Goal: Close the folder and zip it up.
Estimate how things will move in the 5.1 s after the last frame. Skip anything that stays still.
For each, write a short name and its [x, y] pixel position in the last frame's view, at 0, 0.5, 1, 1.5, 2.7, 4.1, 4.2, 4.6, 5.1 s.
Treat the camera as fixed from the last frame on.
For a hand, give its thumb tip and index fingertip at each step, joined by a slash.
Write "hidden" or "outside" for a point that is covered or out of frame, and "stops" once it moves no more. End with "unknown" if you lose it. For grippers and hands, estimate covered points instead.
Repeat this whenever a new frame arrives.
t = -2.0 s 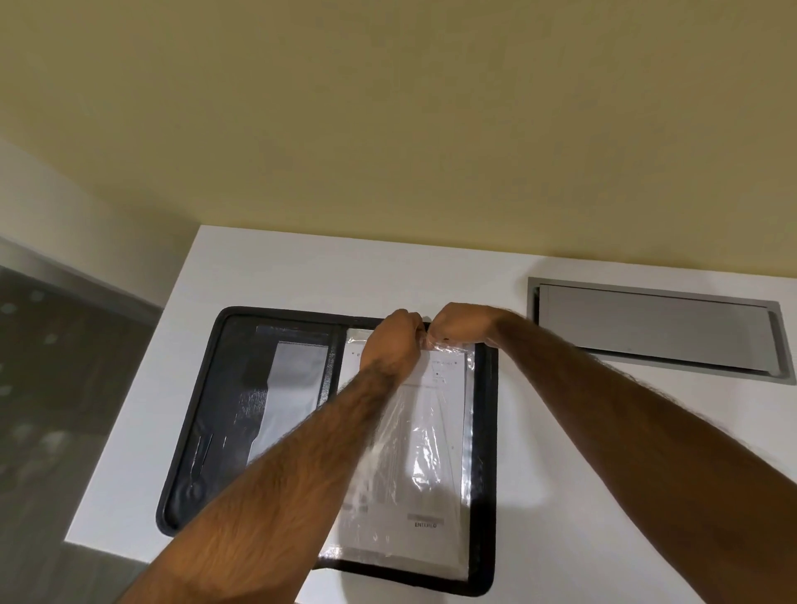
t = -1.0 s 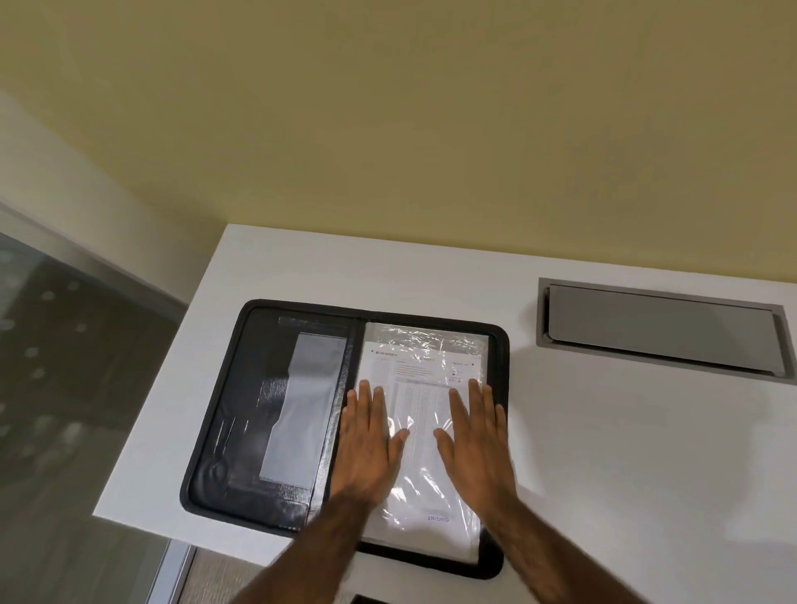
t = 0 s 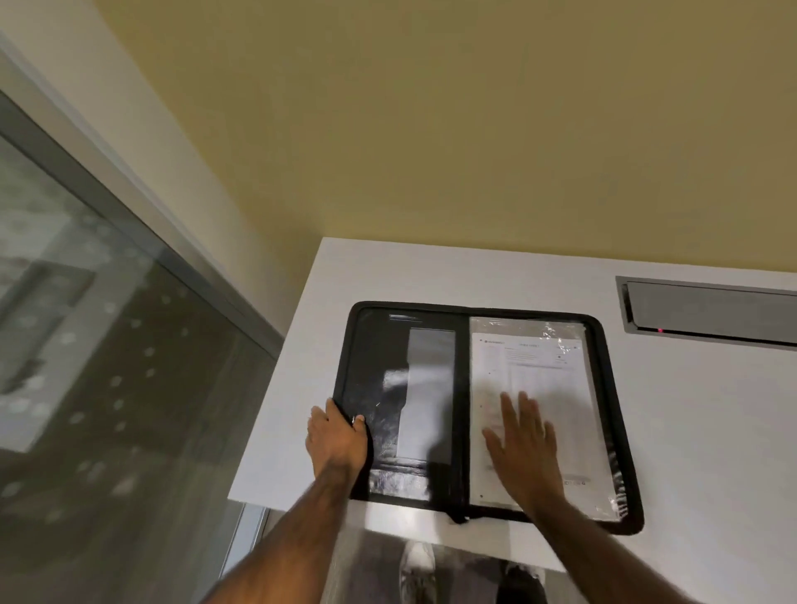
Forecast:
black zip portfolio folder with blue stripe: [463, 413] [461, 409] [467, 413] [552, 437] [552, 410] [557, 403] stops
left hand: [358, 415]/[331, 404] [334, 381]/[339, 403] [321, 353]/[367, 354] [488, 393]/[497, 370] [495, 497]/[488, 450] [468, 512]/[480, 514] [465, 513]/[476, 519] [461, 506]/[469, 516] [453, 498]/[460, 506]
right hand: [483, 431]/[504, 394] [420, 445]/[436, 416] [378, 386]/[401, 354] [480, 387]/[491, 342] [634, 496]/[631, 487] [475, 517]/[479, 526] [477, 514]/[485, 535] [496, 511]/[497, 517] [544, 517]/[547, 515]

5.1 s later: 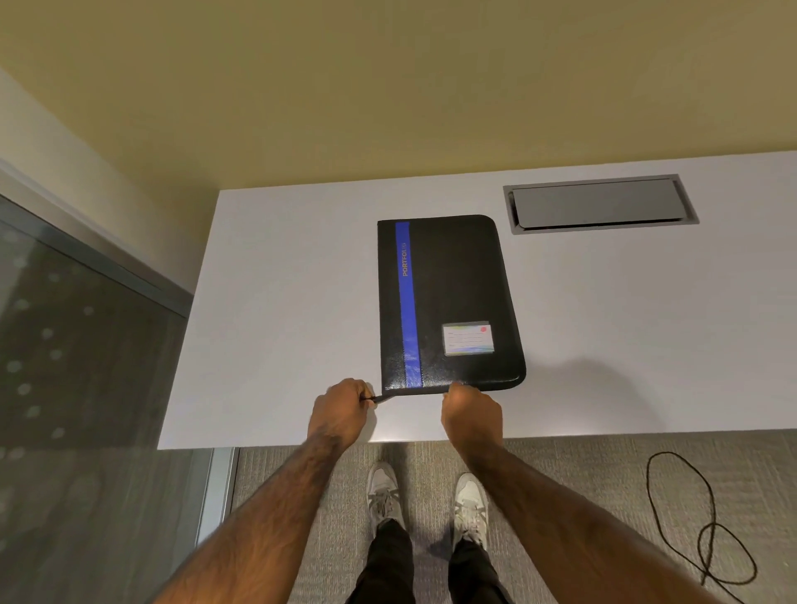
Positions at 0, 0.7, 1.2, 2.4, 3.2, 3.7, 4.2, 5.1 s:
left hand: [364, 399]/[371, 404] [360, 396]/[364, 402] [492, 402]/[484, 380] [492, 384]/[489, 369] [513, 267]/[511, 243] [505, 270]/[508, 249] [500, 241]/[507, 221] [480, 206]/[469, 206]
right hand: [446, 399]/[450, 398] [522, 385]/[525, 390] [520, 392]/[526, 397] [509, 271]/[513, 265] [496, 294]/[498, 297] [507, 278]/[504, 285] [502, 288]/[502, 289] [492, 224]/[495, 229]

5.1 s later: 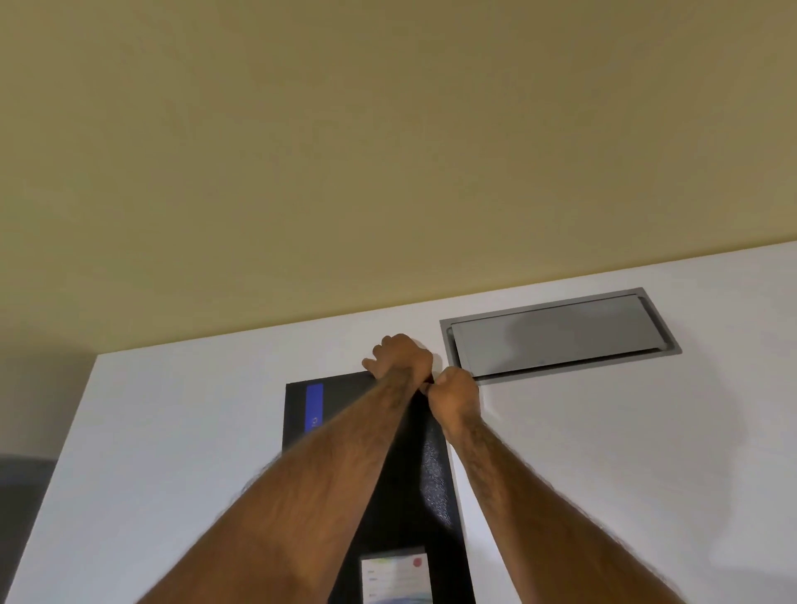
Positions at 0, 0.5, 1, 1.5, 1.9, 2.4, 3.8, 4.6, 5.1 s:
black zip portfolio folder with blue stripe: [380, 498] [377, 496] [371, 501] [368, 509] [363, 512] [371, 498] [365, 494] [377, 423] [375, 426]
left hand: [409, 357]/[400, 352] [330, 361]/[317, 365] [275, 407]/[282, 409] [281, 519]/[287, 505] [276, 472]/[272, 470] [307, 380]/[299, 385] [283, 509]/[288, 505] [299, 426]/[298, 424] [297, 429]/[300, 424]
right hand: [426, 382]/[430, 389] [420, 381]/[429, 389] [423, 384]/[429, 405] [434, 475]/[443, 475] [437, 484]/[446, 491] [440, 485]/[451, 492] [457, 511]/[444, 493] [460, 425]/[449, 406] [455, 426]/[445, 411]

